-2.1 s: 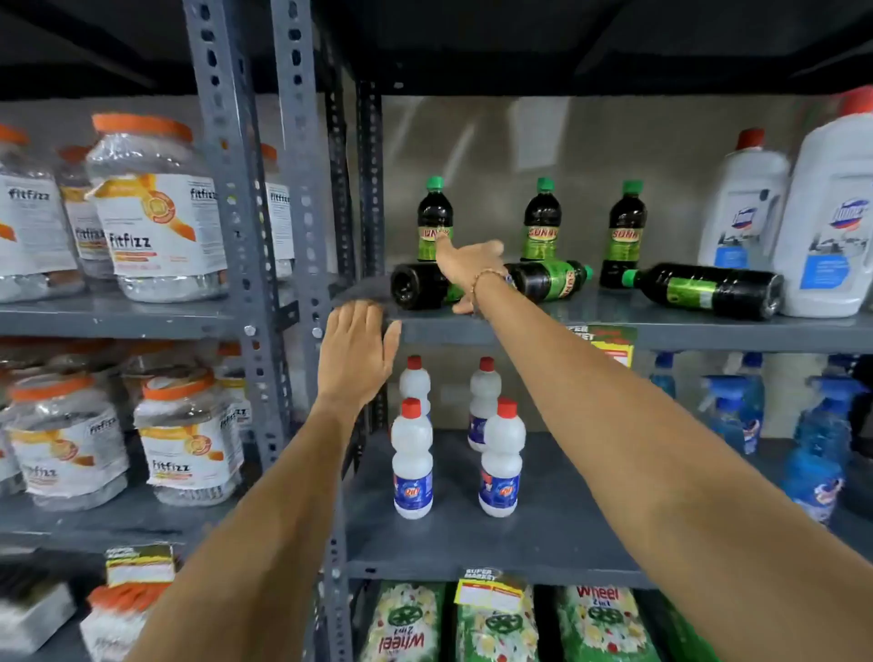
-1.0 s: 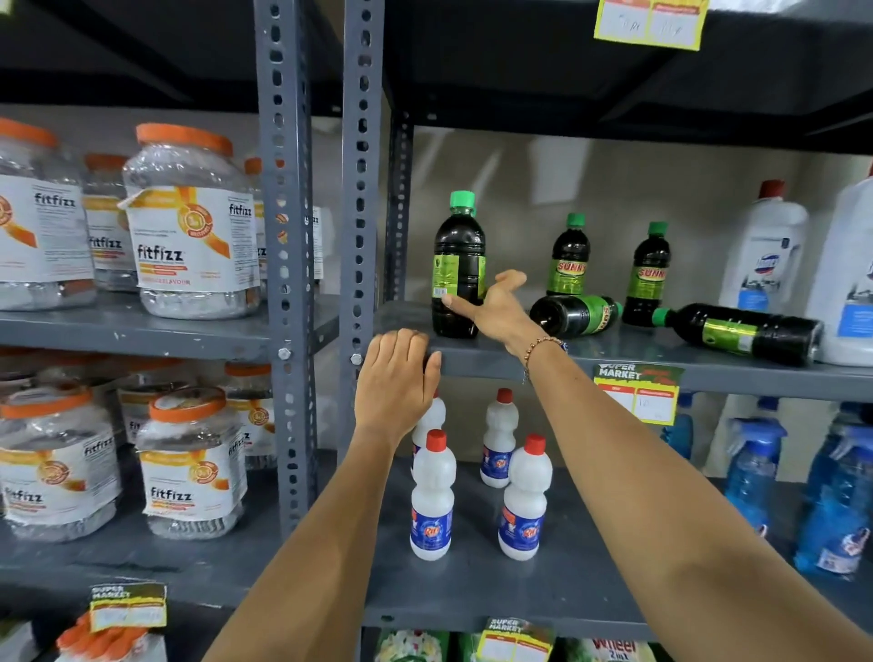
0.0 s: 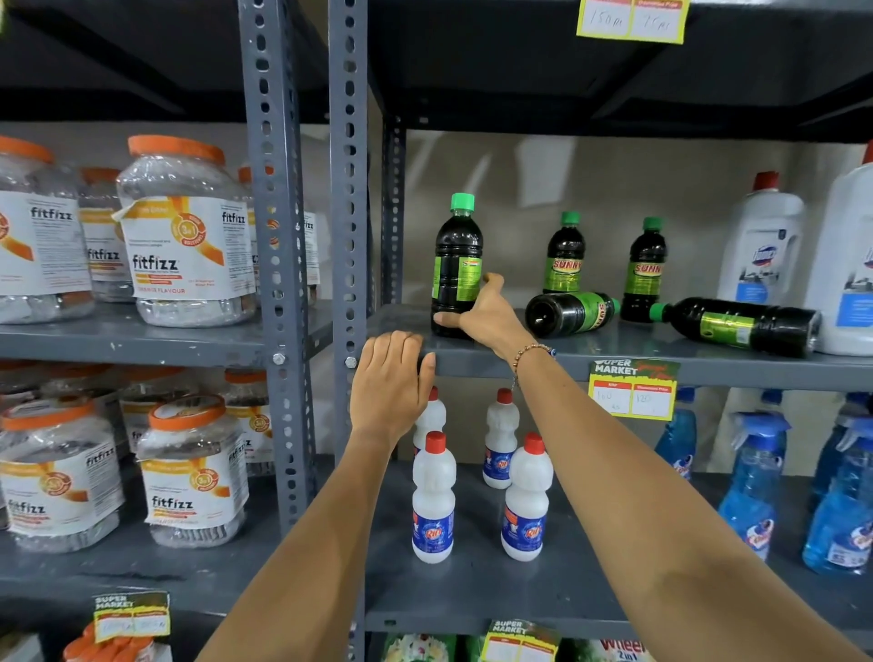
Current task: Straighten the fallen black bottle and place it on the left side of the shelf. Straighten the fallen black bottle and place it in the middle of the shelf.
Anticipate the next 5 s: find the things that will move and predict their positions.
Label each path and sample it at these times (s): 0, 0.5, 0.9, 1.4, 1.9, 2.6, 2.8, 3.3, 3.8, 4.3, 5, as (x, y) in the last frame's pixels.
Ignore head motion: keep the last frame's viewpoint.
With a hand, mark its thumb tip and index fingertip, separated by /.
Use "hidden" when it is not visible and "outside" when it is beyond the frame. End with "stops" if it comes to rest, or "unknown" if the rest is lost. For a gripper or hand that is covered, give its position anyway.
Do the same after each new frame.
left hand: (426, 347)/(409, 347) (428, 349)/(410, 348) (427, 348)/(409, 348) (427, 348)/(411, 347) (427, 353)/(413, 350) (469, 322)/(447, 312) (464, 322)/(451, 313) (472, 328)/(442, 309) (469, 329)/(441, 311) (470, 329)/(432, 306) (555, 344)/(534, 350)
right hand: (437, 319)/(475, 283) (439, 322)/(479, 284) (440, 322)/(484, 285) (434, 321)/(484, 286) (429, 325)/(465, 303) (478, 324)/(478, 307) (480, 324)/(479, 306) (488, 330)/(482, 311) (487, 329)/(482, 312) (488, 329)/(482, 315) (546, 280)/(607, 283)

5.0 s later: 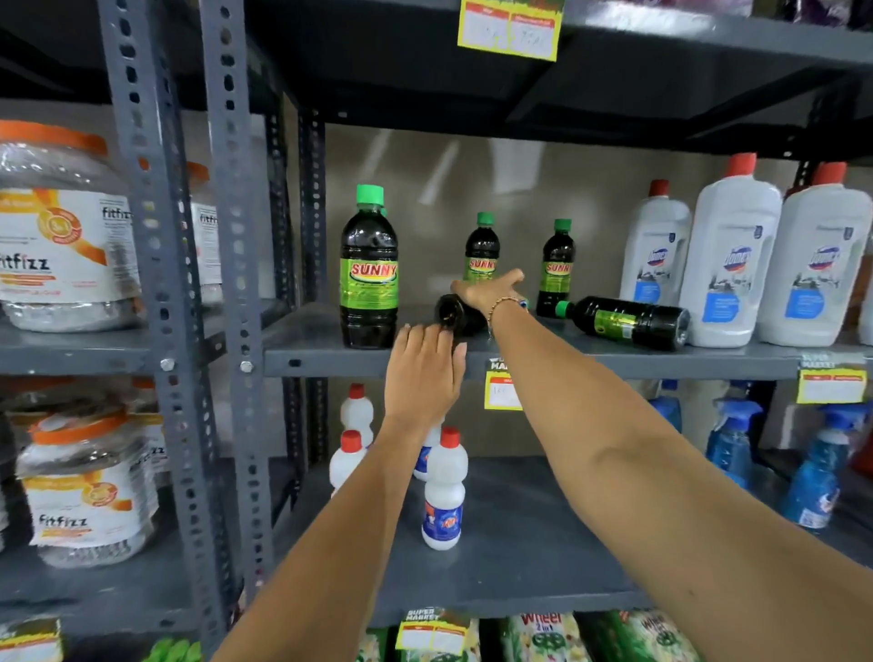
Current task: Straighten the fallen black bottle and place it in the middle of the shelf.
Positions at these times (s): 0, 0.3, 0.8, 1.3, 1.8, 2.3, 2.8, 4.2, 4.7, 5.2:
black Sunny bottle with green cap: (471, 313) (488, 312) (500, 313) (514, 268) (506, 273) (511, 275) (514, 275) (513, 274) (513, 274) (521, 277)
left hand: (454, 342)/(438, 349) (453, 339)/(437, 353) (451, 338)/(437, 355) (451, 338)/(438, 355) (459, 340)/(442, 354) (457, 346)/(439, 352) (458, 346)/(441, 354) (471, 320)/(450, 339) (512, 324)/(502, 313) (525, 332)/(493, 309)
right hand: (453, 280)/(512, 283) (469, 278)/(502, 281) (465, 285)/(484, 303) (483, 294)/(512, 278) (484, 314)/(499, 293) (490, 323)/(517, 298) (486, 327)/(518, 300) (501, 324)/(527, 302) (524, 320)/(524, 309) (536, 325)/(530, 313)

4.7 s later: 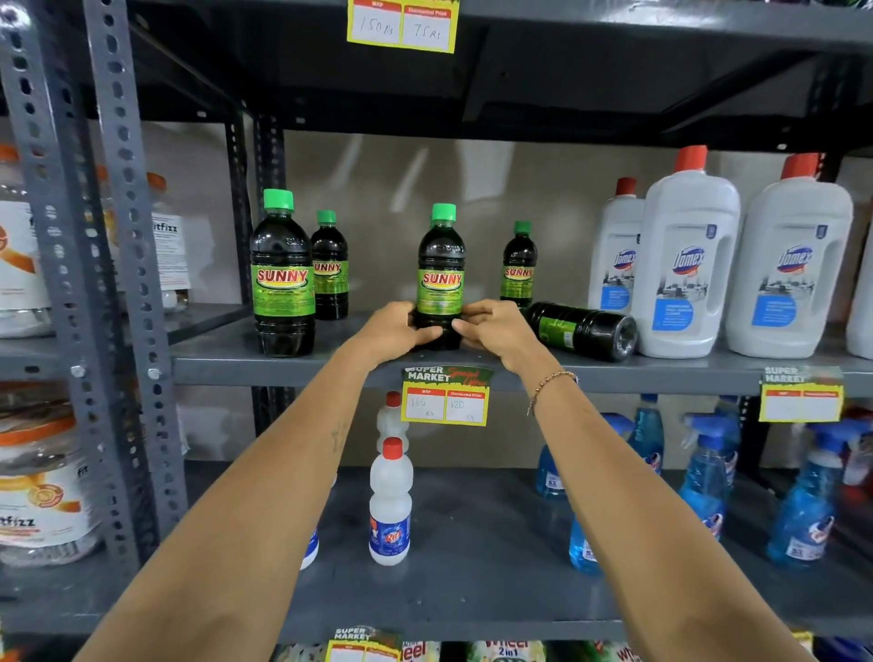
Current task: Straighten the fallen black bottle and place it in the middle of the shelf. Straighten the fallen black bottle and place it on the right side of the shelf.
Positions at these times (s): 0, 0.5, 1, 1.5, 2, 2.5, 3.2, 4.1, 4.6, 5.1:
black Sunny bottle with green cap: (577, 330) (577, 330) (577, 330) (577, 330) (576, 332) (594, 301) (563, 286) stops
left hand: (441, 333)/(435, 320) (442, 342)/(419, 316) (434, 345)/(412, 319) (494, 362)/(491, 376) (545, 369)/(522, 363) (546, 367)/(523, 369) (546, 367)/(524, 366) stops
right hand: (454, 329)/(461, 316) (460, 334)/(459, 321) (457, 338)/(457, 323) (555, 296)/(549, 294) (549, 328)/(582, 331) (577, 309)/(603, 312) (534, 327)/(562, 311) (544, 347)/(557, 317) (548, 341)/(582, 305) (535, 346)/(572, 316)

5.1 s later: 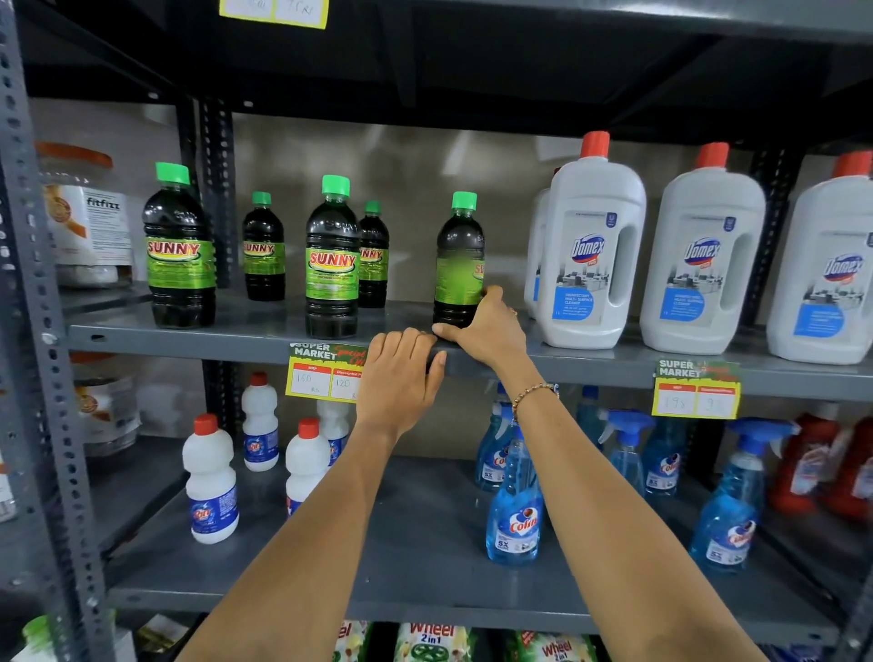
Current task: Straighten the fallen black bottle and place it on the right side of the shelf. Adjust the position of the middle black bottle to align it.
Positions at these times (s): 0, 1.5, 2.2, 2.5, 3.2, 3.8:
left hand: (437, 350)/(424, 345) (437, 349)/(425, 343) (455, 319)/(449, 310) (454, 324)/(442, 312) (455, 332)/(434, 312) (382, 293)/(375, 296)
right hand: (433, 329)/(480, 301) (437, 323)/(483, 290) (460, 321)/(470, 304) (458, 322)/(466, 304) (461, 323)/(466, 305) (401, 295)/(400, 288)

